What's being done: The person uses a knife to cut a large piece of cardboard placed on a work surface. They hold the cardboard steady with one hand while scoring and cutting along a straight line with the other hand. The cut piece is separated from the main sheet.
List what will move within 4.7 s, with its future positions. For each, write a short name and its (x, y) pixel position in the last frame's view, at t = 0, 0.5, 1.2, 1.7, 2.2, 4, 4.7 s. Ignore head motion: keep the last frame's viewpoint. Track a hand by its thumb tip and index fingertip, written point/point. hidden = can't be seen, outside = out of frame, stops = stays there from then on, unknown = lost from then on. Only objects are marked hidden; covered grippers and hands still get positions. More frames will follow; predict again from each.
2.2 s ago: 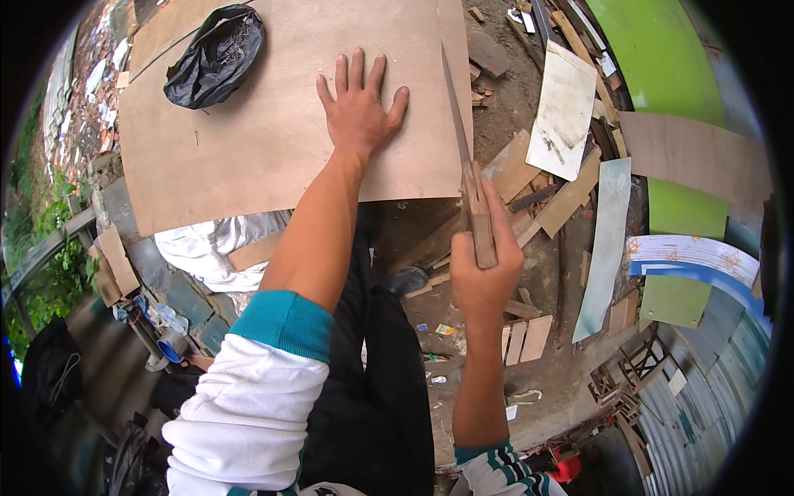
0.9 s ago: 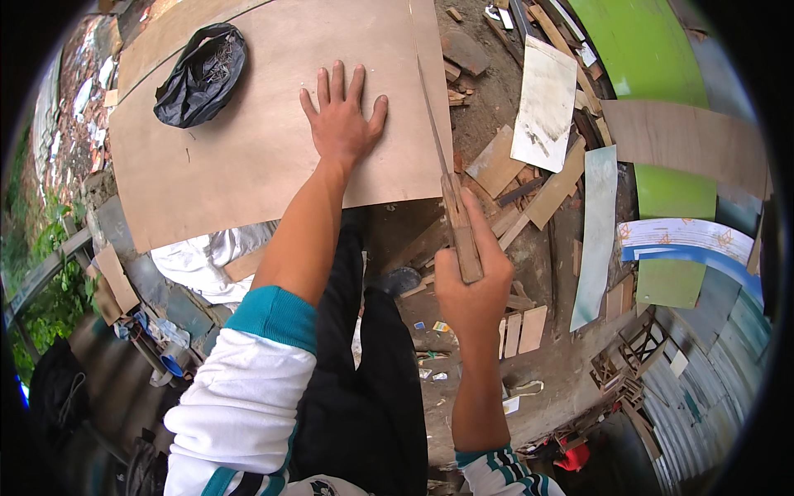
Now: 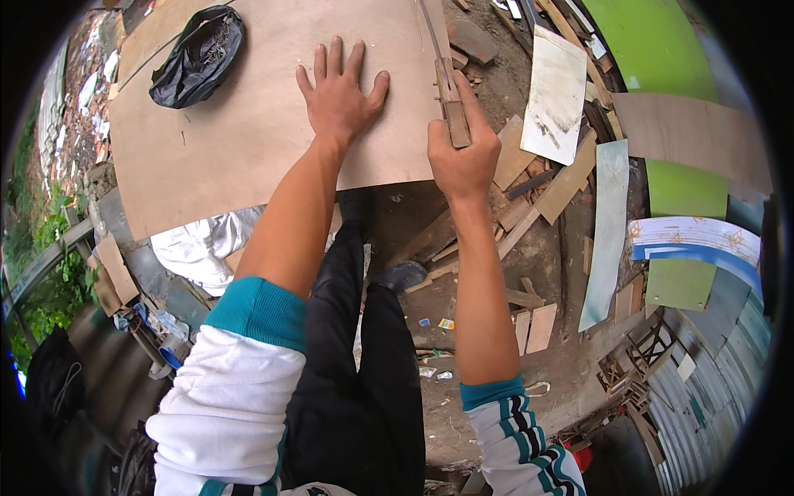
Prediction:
hand saw with wooden handle: (442, 74) (482, 220) (501, 269) (500, 261) (514, 245) (422, 54) (450, 109)
left hand: (383, 76)/(359, 42) (382, 66)/(354, 29) (402, 13)/outside (440, 10)/outside (433, 49)/(411, 17) (387, 101)/(312, 64) unknown
right hand: (444, 129)/(460, 82) (470, 313)/(494, 280) (465, 361)/(495, 338) (468, 344)/(493, 323) (480, 331)/(515, 311) (416, 59)/(433, 49) (453, 198)/(482, 154)

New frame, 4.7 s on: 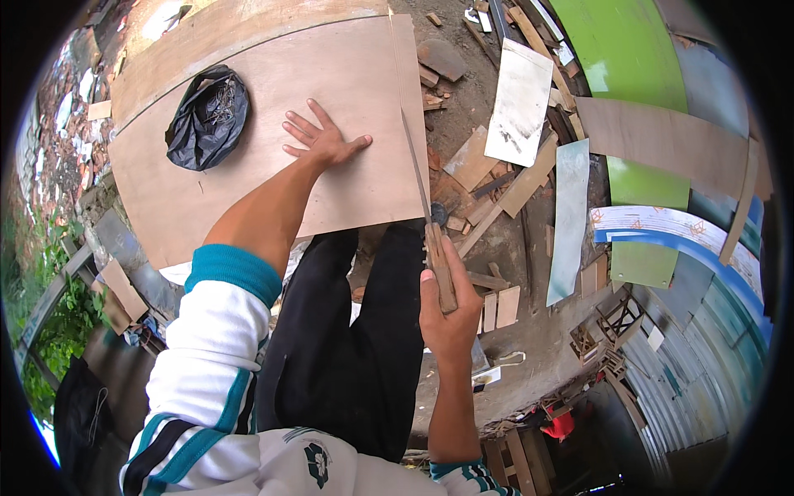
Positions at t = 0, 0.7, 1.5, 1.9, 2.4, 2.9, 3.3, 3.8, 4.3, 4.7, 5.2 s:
hand saw with wooden handle: (428, 213) (405, 116) (413, 168) (408, 136) (411, 180) (426, 222) (412, 128) (424, 221) (407, 151) (418, 187) (417, 223)
right hand: (428, 274)/(445, 240) (399, 126)/(412, 108) (414, 206)/(427, 178) (405, 159)/(418, 135) (409, 228)/(422, 196) (431, 290)/(447, 252) (409, 153)/(420, 122) (433, 294)/(448, 252) (408, 186)/(420, 153) (426, 243)/(437, 206) (417, 292)/(433, 253)

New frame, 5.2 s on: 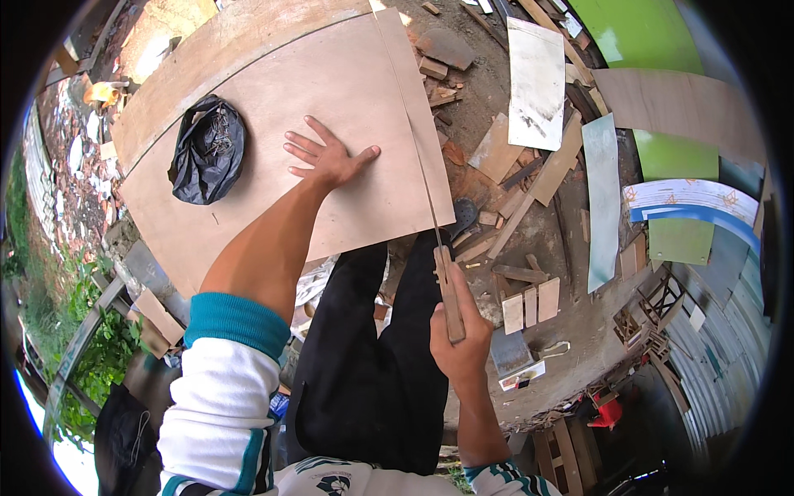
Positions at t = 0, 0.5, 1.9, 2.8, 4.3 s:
hand saw with wooden handle: (437, 236) (418, 136) (422, 134) (431, 202) (435, 243)
right hand: (443, 311)/(457, 267) (417, 164)/(427, 130) (422, 161)/(431, 124) (437, 258)/(449, 213) (437, 318)/(455, 281)

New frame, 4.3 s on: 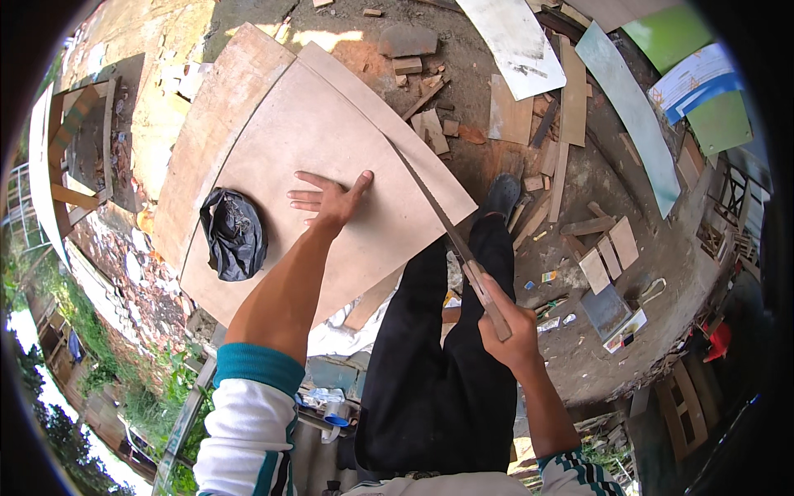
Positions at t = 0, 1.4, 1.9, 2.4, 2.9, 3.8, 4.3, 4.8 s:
hand saw with wooden handle: (455, 241) (450, 226) (400, 153) (427, 179) (470, 229) (467, 222) (488, 245) (416, 173)
right hand: (485, 315)/(487, 273) (475, 286)/(471, 238) (415, 181)/(409, 140) (448, 212)/(440, 171) (511, 305)/(508, 262) (501, 282)/(494, 245) (533, 332)/(533, 297) (438, 204)/(429, 164)

